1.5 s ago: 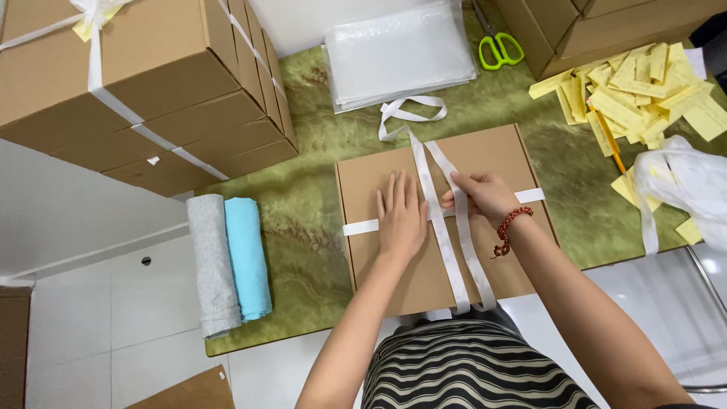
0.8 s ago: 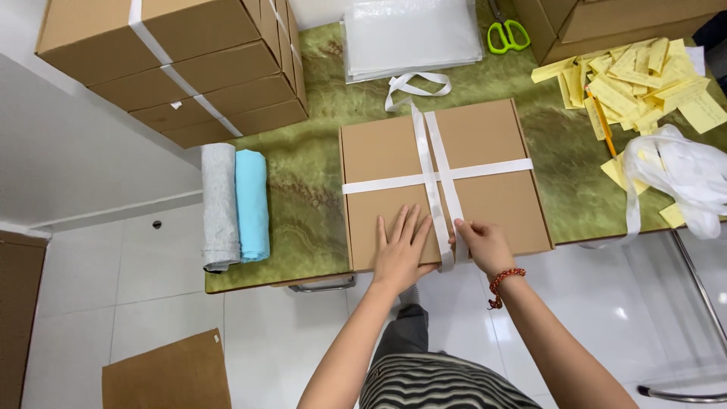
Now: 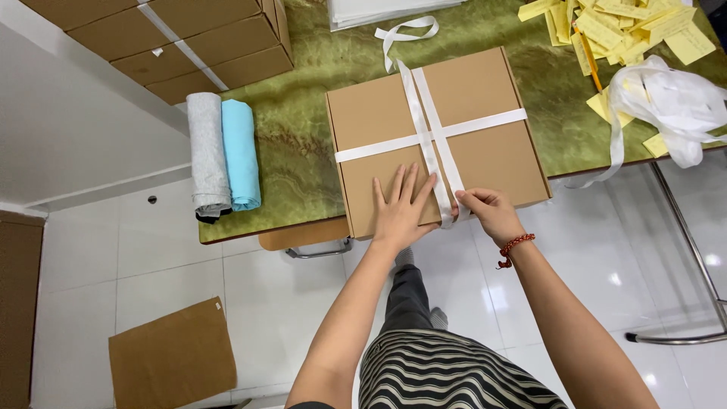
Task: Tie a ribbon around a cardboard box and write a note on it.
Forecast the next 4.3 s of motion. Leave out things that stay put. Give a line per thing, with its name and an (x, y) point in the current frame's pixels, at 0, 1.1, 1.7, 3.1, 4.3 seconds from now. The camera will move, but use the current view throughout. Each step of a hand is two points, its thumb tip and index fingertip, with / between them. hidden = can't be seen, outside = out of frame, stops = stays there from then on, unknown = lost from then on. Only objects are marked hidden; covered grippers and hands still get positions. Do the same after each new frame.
flat brown cardboard box: (435, 142) (429, 133) (427, 106) stops
long white ribbon strip: (441, 145) (437, 128) (432, 106) (423, 110) (417, 116)
left hand: (436, 226)/(433, 173) (434, 215)/(429, 165) (424, 187)/(424, 137) (390, 130)/(387, 120) (375, 14)/(373, 17)
right hand: (454, 193)/(451, 199) (463, 197)/(465, 208) (453, 201)/(455, 200) (458, 139)/(470, 119) (411, 104)/(412, 70)

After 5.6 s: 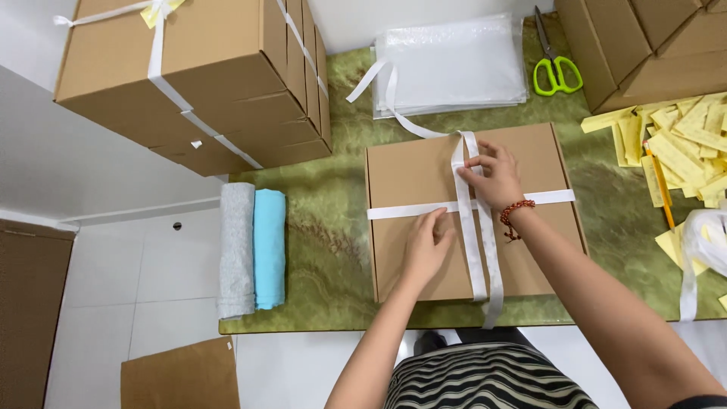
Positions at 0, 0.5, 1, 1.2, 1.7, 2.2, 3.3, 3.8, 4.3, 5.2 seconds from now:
flat brown cardboard box: (473, 211) (473, 211) (473, 211) (473, 211) (476, 199) (472, 199) (483, 217) (488, 225) (481, 235) (495, 243)
long white ribbon strip: (468, 199) (464, 187) (459, 180) (457, 180) (458, 180) (459, 183) (474, 201) (482, 214) (486, 223) (492, 226)
left hand: (452, 234)/(445, 211) (467, 187)/(464, 184) (447, 137)/(442, 139) (445, 126)/(438, 127) (445, 131)/(439, 132) (444, 129)/(439, 131) (464, 180)/(459, 153) (476, 258)/(472, 231) (476, 297)/(463, 264) (464, 306)/(486, 279)
right hand: (460, 172)/(465, 168) (463, 162)/(460, 154) (477, 148)/(475, 121) (474, 157)/(466, 123) (484, 141)/(460, 128) (460, 135)/(456, 129) (479, 143)/(475, 143) (480, 162)/(474, 153) (491, 253)/(492, 255) (512, 312)/(515, 318)

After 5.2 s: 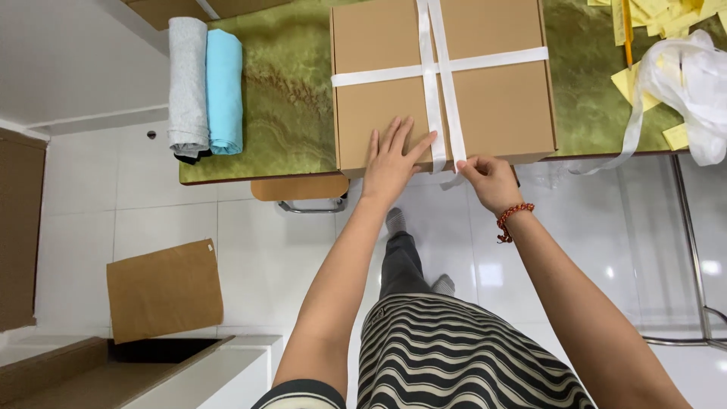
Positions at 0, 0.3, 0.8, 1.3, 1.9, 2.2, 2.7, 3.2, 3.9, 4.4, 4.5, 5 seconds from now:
flat brown cardboard box: (441, 77) (443, 74) (447, 79) (449, 69) (446, 37) (433, 50) stops
long white ribbon strip: (445, 77) (446, 74) (444, 76) (445, 66) (446, 34) (436, 32) (429, 49) (432, 58) (436, 80) (435, 69) (435, 67) (433, 33)
left hand: (415, 168)/(436, 133) (418, 169)/(435, 133) (418, 173)/(437, 136) (418, 164)/(436, 124) (414, 132)/(432, 90) (418, 131)/(423, 87) (421, 85)/(424, 49) (428, 32)/outside (433, 5)/outside outside outside outside
right hand: (457, 167)/(461, 175) (458, 172)/(461, 179) (457, 182)/(459, 187) (457, 172)/(460, 179) (456, 138)/(458, 145) (458, 145)/(471, 159) (437, 58)/(438, 56) (432, 52)/(446, 25) (424, 47)/outside stops

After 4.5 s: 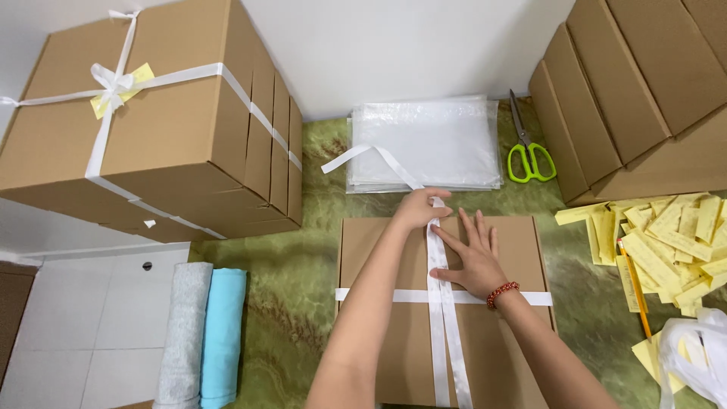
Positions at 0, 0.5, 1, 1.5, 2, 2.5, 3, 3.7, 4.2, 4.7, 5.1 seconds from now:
long white ribbon strip: (438, 278) (437, 269) (436, 296) (435, 295) (432, 300) (436, 308) (429, 323) (431, 252) (434, 265) (430, 275) (427, 286)
left hand: (450, 211)/(450, 194) (398, 129)/(384, 103) (431, 316)/(428, 281) (427, 372)/(424, 332) (425, 370)/(424, 331) (430, 367)/(430, 337) (443, 303)/(443, 292) (423, 242)/(427, 232) (424, 294)/(435, 285) (432, 315)/(431, 303) (427, 312)/(423, 313)
right hand: (430, 275)/(433, 227) (428, 276)/(431, 228) (445, 256)/(455, 228) (444, 342)/(454, 336) (442, 334)/(450, 330) (434, 317)/(449, 314) (458, 282)/(458, 279) (456, 234)/(455, 235) (461, 235)/(458, 237) (442, 259)/(442, 261) (449, 302)/(443, 267)

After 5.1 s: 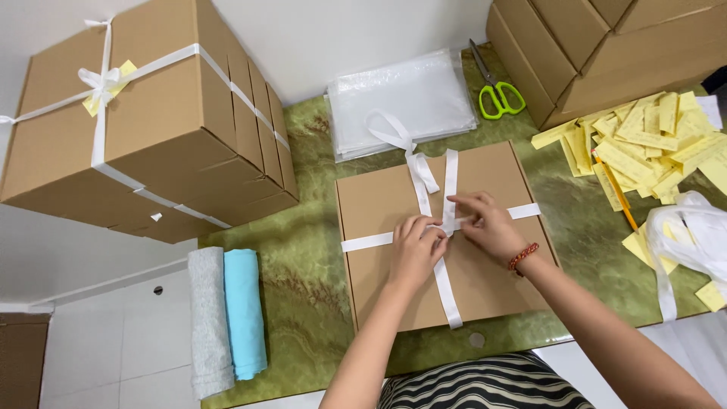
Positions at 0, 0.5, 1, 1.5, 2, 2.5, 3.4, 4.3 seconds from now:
long white ribbon strip: (440, 208) (451, 220) (474, 248) (488, 286) (494, 298) (483, 276) (484, 265) (505, 284)
left hand: (445, 239)/(441, 240) (449, 285)/(461, 267) (497, 352)/(506, 343) outside/(527, 398) outside (497, 383)/(499, 361) (501, 331)/(502, 320) (484, 364)/(497, 344)
right hand: (463, 227)/(451, 198) (469, 270)/(464, 264) (517, 324)/(508, 318) (537, 381)/(528, 373) (540, 401)/(530, 401) (557, 381)/(530, 386) (513, 349)/(508, 318) (527, 364)/(518, 369)

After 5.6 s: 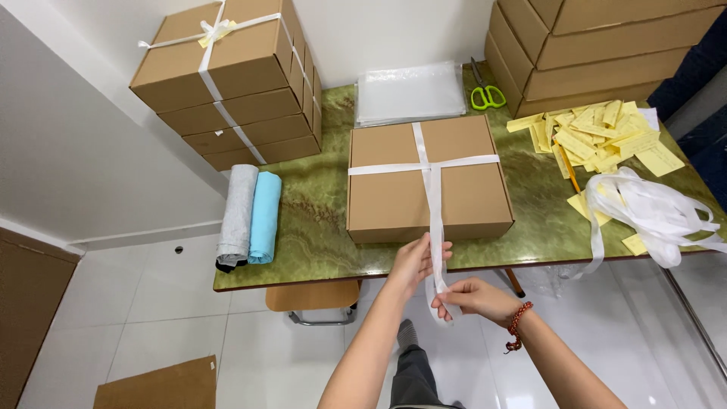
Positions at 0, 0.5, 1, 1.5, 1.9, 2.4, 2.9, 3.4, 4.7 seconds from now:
long white ribbon strip: (435, 216) (439, 207) (440, 197) (431, 184) (423, 180) (420, 181) (428, 171) (433, 171) (432, 177)
left hand: (429, 230)/(439, 238) (441, 258)/(439, 255) (438, 247)/(435, 249) (413, 187)/(417, 186) (410, 166)/(411, 159) (419, 151)/(420, 139) (426, 158)/(420, 155) (426, 123)/(413, 127) (445, 190)/(430, 182)
right hand: (440, 297)/(439, 310) (447, 245)/(449, 228) (442, 208)/(436, 211) (434, 195)/(427, 201) (425, 183)/(418, 188) (427, 177)/(429, 176) (419, 113)/(422, 119) (425, 140)/(424, 144) (424, 136)/(425, 139)

